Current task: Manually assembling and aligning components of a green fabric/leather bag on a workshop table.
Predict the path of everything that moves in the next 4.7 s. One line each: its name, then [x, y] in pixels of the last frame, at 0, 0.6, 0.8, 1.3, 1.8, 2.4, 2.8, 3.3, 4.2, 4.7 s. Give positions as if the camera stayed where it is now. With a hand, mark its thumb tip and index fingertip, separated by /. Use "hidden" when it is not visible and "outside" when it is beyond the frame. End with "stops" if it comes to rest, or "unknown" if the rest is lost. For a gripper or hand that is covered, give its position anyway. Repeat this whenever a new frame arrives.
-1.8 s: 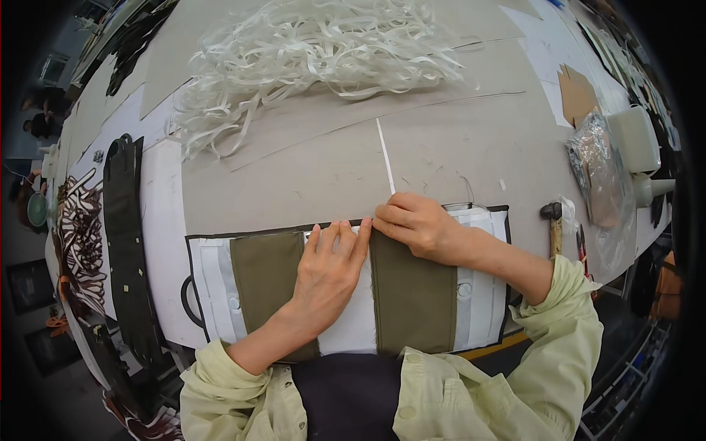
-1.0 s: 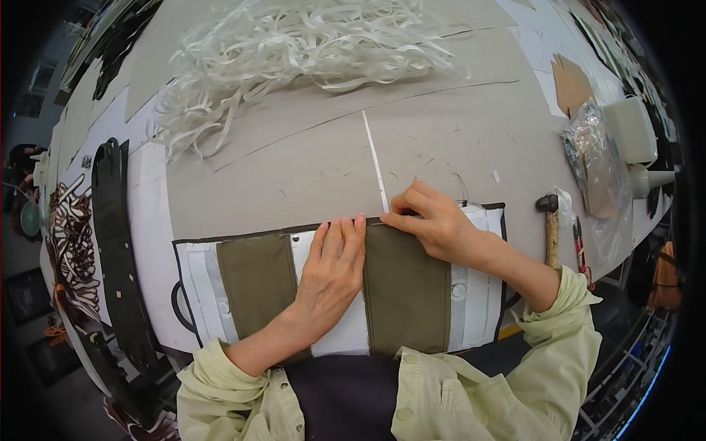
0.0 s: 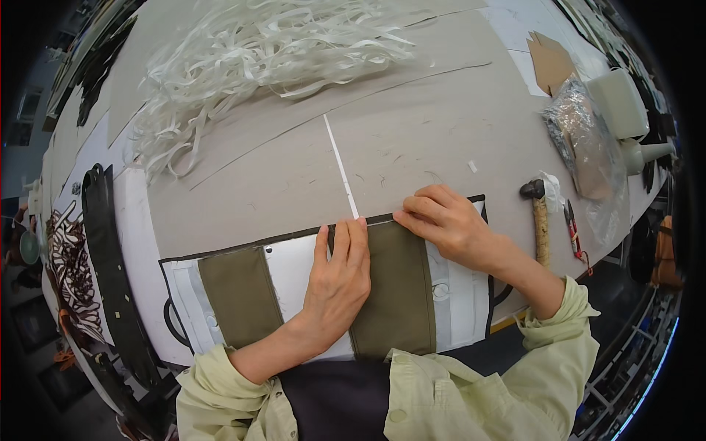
left hand: [351, 260]/[368, 220] [388, 255]/[405, 216] [389, 250]/[405, 212] [403, 250]/[424, 211] [413, 244]/[434, 207] [411, 241]/[438, 206] [410, 241]/[437, 207] [410, 247]/[435, 209] [409, 248]/[432, 213] [357, 299]/[381, 269]
right hand: [420, 232]/[402, 214] [442, 212]/[434, 201] [446, 210]/[440, 199] [451, 228]/[449, 213] [462, 221]/[451, 208] [467, 228]/[458, 209] [468, 240]/[460, 221] [461, 238]/[451, 210] [466, 241]/[462, 212] [447, 236]/[441, 213]

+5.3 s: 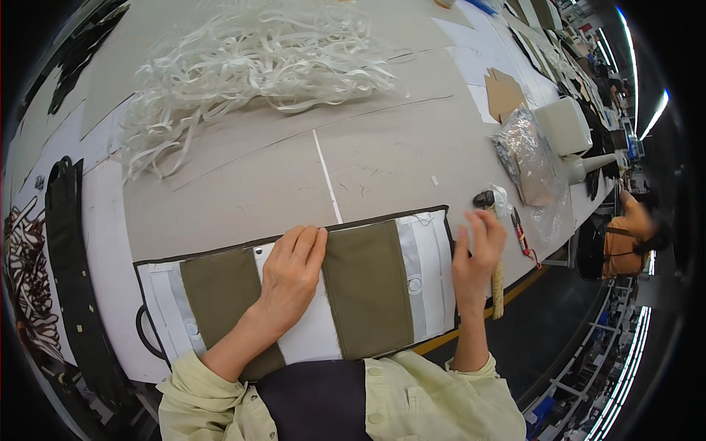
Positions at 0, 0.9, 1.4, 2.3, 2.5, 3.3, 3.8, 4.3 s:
wooden-handled hammer with white-wrapped head: [495, 235] [443, 238] [374, 230] [367, 242] [379, 244] [309, 242] [348, 199] [342, 197]
left hand: [310, 258]/[320, 231] [321, 257]/[327, 238] [322, 264]/[329, 240] [317, 283]/[318, 254] [261, 279]/[259, 250] stops
right hand: [463, 231]/[471, 211] [438, 249]/[443, 211] [371, 245]/[361, 200] [370, 256]/[358, 218] [377, 259]/[363, 221] [316, 254]/[285, 216] [329, 215]/[307, 197] [289, 246]/[279, 238]

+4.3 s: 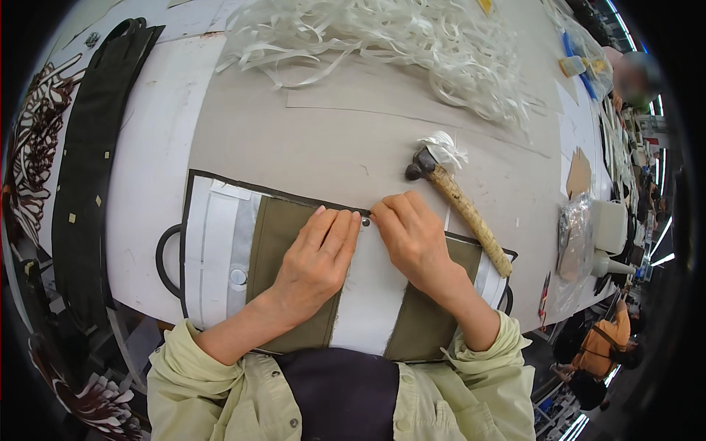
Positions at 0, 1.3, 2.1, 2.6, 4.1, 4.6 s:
wooden-handled hammer with white-wrapped head: [458, 203] [458, 203] [458, 203] [458, 203] [402, 239] [390, 241]
left hand: [339, 245]/[354, 217] [341, 246]/[355, 217] [340, 246]/[355, 218] [340, 243]/[356, 214] [317, 256]/[337, 228] [261, 224]/[260, 192]
right hand: [380, 223]/[378, 212] [380, 220]/[377, 210] [373, 241]/[371, 215] [373, 258]/[371, 222] [391, 244]/[393, 201] [386, 247]/[379, 202]

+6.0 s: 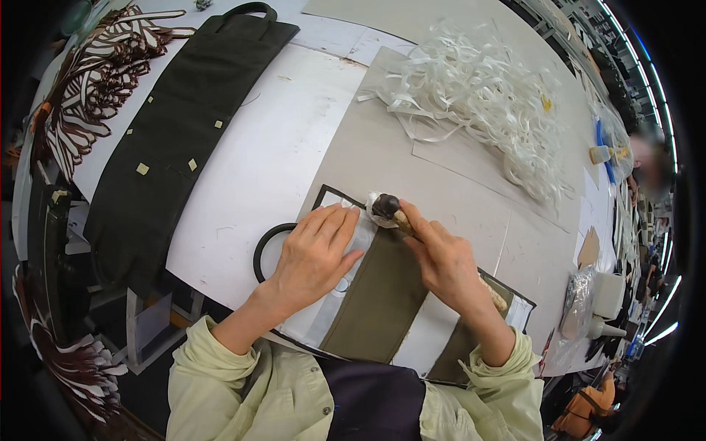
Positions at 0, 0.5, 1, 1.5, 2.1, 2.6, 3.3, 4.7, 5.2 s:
wooden-handled hammer with white-wrapped head: [418, 236] [401, 232] [401, 230] [385, 217] [374, 211] [480, 247] [533, 345] stops
left hand: [353, 251]/[356, 221] [324, 224]/[334, 199] [322, 227]/[338, 200] [323, 227]/[334, 202] [324, 225]/[331, 202] [319, 221]/[336, 199] [278, 216]/[285, 195] [375, 290]/[387, 242] [375, 279]/[394, 237]
right hand: [409, 242]/[406, 198] [393, 240]/[389, 199] [395, 240]/[391, 197] [384, 226]/[373, 184] [370, 212]/[358, 172] [464, 248]/[475, 217] [523, 328]/[529, 323] [371, 304]/[396, 253] [370, 299]/[395, 253]

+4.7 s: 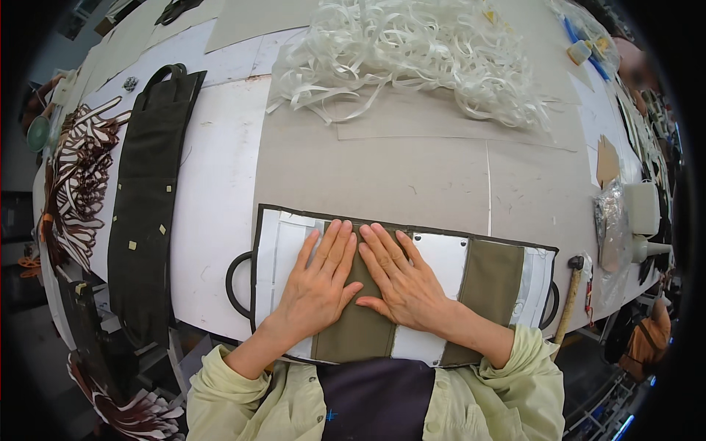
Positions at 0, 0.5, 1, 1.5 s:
left hand: [357, 287]/[350, 237] [351, 277]/[352, 230] [348, 260]/[356, 226] [355, 259]/[360, 223]

